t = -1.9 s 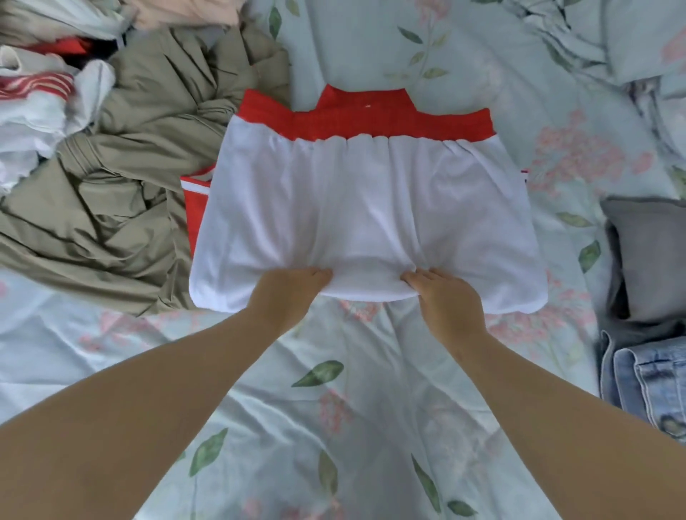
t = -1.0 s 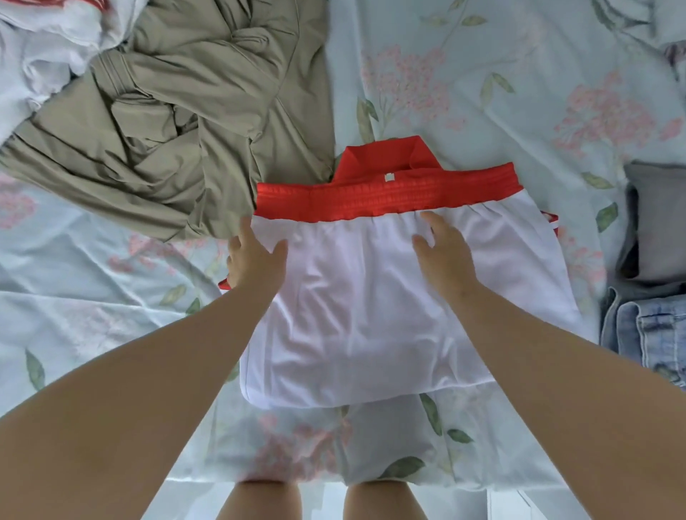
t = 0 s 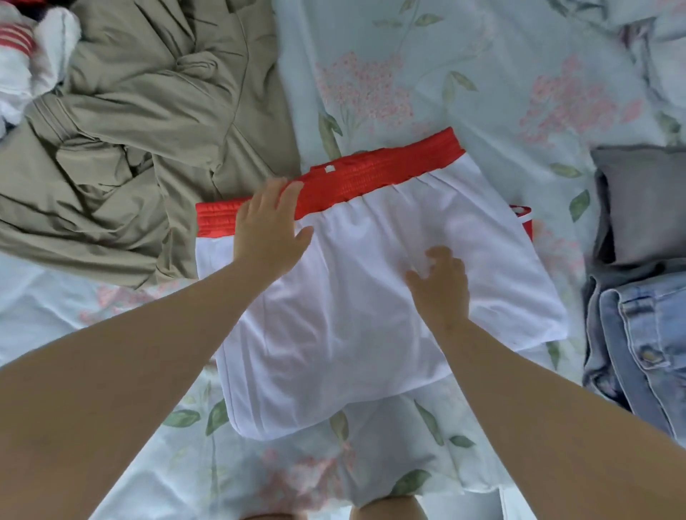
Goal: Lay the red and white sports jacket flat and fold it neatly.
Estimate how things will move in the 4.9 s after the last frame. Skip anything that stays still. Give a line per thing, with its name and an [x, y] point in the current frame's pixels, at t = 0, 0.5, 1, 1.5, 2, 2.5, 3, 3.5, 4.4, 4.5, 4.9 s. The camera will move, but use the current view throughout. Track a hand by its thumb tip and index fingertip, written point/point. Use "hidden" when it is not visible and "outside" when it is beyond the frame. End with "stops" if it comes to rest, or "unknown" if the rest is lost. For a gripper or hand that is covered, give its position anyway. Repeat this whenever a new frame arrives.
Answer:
red and white sports jacket: [370, 289] [359, 287] [362, 293] [367, 300] [364, 289] [397, 192] [372, 355] [367, 360] [466, 326] [508, 322] [631, 333]
left hand: [307, 225]/[295, 180] [365, 217]/[363, 183] [363, 226]/[350, 160] [367, 233]/[349, 213] [345, 234]/[349, 221] [288, 272]/[282, 210] [282, 430]/[275, 441] [310, 404]/[288, 407] [497, 449]/[458, 430] [592, 431]/[544, 409] outside/[682, 360]
right hand: [410, 271]/[426, 252] [433, 351]/[458, 373] [421, 330]/[435, 362] [413, 344]/[419, 356] [464, 340]/[452, 327] outside/[669, 271] [473, 441]/[477, 442] [447, 380]/[468, 368] outside outside outside

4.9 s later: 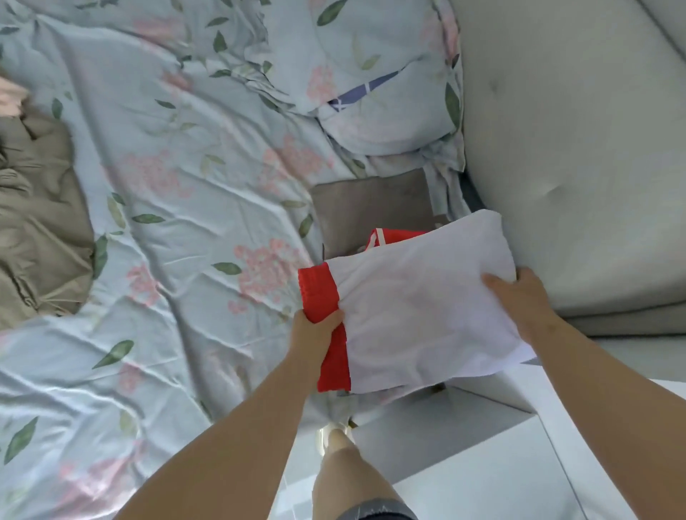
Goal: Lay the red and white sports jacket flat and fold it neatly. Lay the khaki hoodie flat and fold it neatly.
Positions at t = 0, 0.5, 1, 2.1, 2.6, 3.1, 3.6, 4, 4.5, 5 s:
red and white sports jacket: [413, 311] [412, 288] [412, 288] [412, 288] [412, 288] [412, 288] [412, 288] hidden hidden hidden
khaki hoodie: [41, 220] [41, 220] [41, 220] [41, 220] [41, 220] outside outside outside outside outside
left hand: [342, 309]/[322, 307] [305, 316]/[302, 285] [0, 365]/[9, 322] outside outside outside outside outside unknown
right hand: [480, 274]/[495, 272] [386, 303]/[405, 278] [106, 339]/[129, 291] outside outside outside outside outside unknown

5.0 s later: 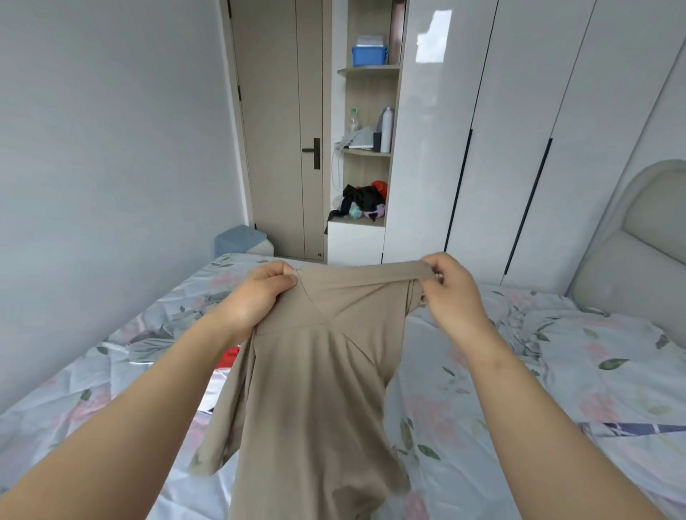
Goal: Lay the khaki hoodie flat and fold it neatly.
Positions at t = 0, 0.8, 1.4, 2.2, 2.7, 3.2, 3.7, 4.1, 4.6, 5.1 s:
khaki hoodie: [316, 391] [324, 407] [366, 416] [323, 407] [378, 438] [352, 436] [354, 419] [356, 425] [339, 405] [347, 407]
left hand: [298, 276]/[293, 285] [272, 233]/[283, 238] [367, 356]/[326, 320] [307, 250]/[320, 255] [375, 393]/[368, 335] [339, 323]/[354, 325] [321, 330]/[321, 324] [355, 341]/[356, 351] [317, 273]/[331, 280] [366, 343]/[369, 314]
right hand: [422, 276]/[412, 272] [383, 363]/[387, 375] [399, 292]/[390, 288] [376, 371]/[390, 385] [389, 306]/[383, 315] [373, 328]/[389, 325] [389, 298]/[381, 303] [404, 292]/[397, 291] [348, 329]/[351, 297] [375, 270]/[365, 272]

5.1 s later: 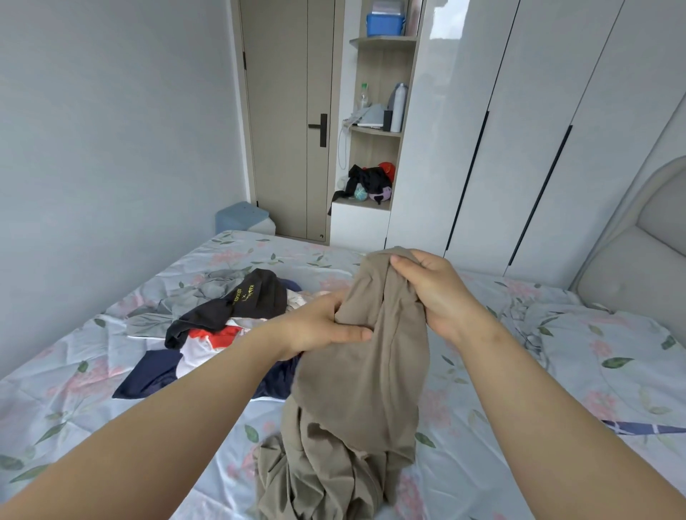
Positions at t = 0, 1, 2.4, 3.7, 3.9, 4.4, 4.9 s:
khaki hoodie: [348, 397] [360, 401] [347, 394] [334, 392] [333, 387] [344, 389] [336, 407]
left hand: [373, 335]/[377, 304] [387, 372]/[391, 338] [325, 324]/[335, 322] [335, 295]/[348, 299] [321, 289]/[329, 292] [339, 302]/[347, 282] [314, 300]/[330, 275]
right hand: [387, 258]/[376, 260] [399, 249]/[386, 250] [426, 282]/[418, 297] [361, 339]/[365, 347] [374, 315]/[385, 314] [385, 301]/[382, 296] [391, 385]/[387, 372]

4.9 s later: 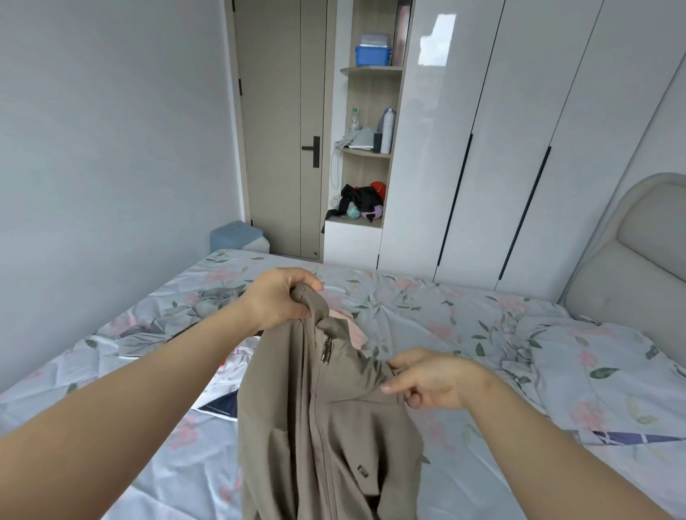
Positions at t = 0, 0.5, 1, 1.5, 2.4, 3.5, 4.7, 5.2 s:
khaki hoodie: [327, 418] [333, 410] [340, 358] [355, 382] [327, 443] outside outside [393, 450]
left hand: [306, 315]/[321, 290] [262, 300]/[261, 303] [294, 233]/[295, 237] [295, 239]/[282, 261] [260, 298]/[233, 297] [278, 276]/[254, 300] [356, 443]/[340, 438] [381, 361]/[368, 344]
right hand: [380, 395]/[376, 383] [398, 320]/[395, 328] [434, 237]/[444, 219] [453, 271]/[453, 286] [448, 324]/[471, 341] [537, 340]/[527, 357] [430, 484]/[434, 481] [425, 373]/[444, 362]

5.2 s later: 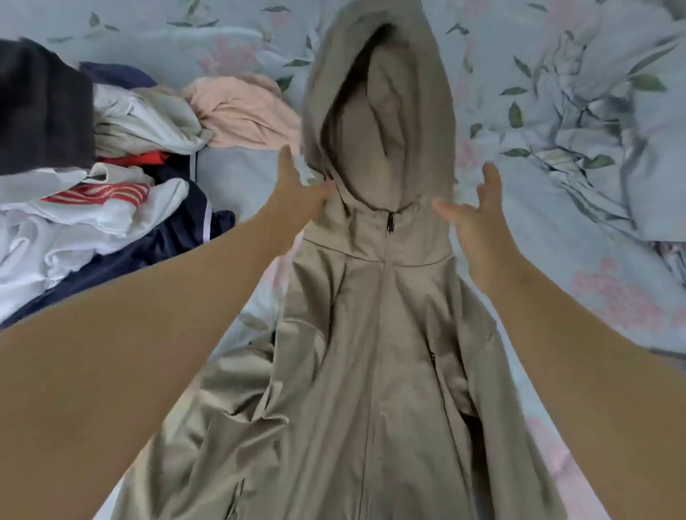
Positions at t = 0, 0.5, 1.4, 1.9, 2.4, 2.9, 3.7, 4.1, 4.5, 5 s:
khaki hoodie: [370, 354] [374, 390] [375, 404] [364, 415] [371, 406] [374, 397] [389, 392] [368, 355] [436, 371] [393, 403]
left hand: [331, 183]/[299, 147] [379, 363]/[380, 325] [433, 403]/[426, 356] [451, 439]/[440, 378] [458, 421]/[440, 371] [499, 427]/[480, 390] [529, 461]/[510, 457] [544, 371]/[555, 333] [556, 326]/[569, 325] [465, 432]/[475, 409]
right hand: [434, 197]/[477, 161] [448, 377]/[478, 358] [607, 363]/[607, 349] [566, 466]/[564, 469] [610, 433]/[604, 421] [606, 435]/[661, 445] [669, 438]/[685, 452] outside outside [582, 465]/[591, 485]

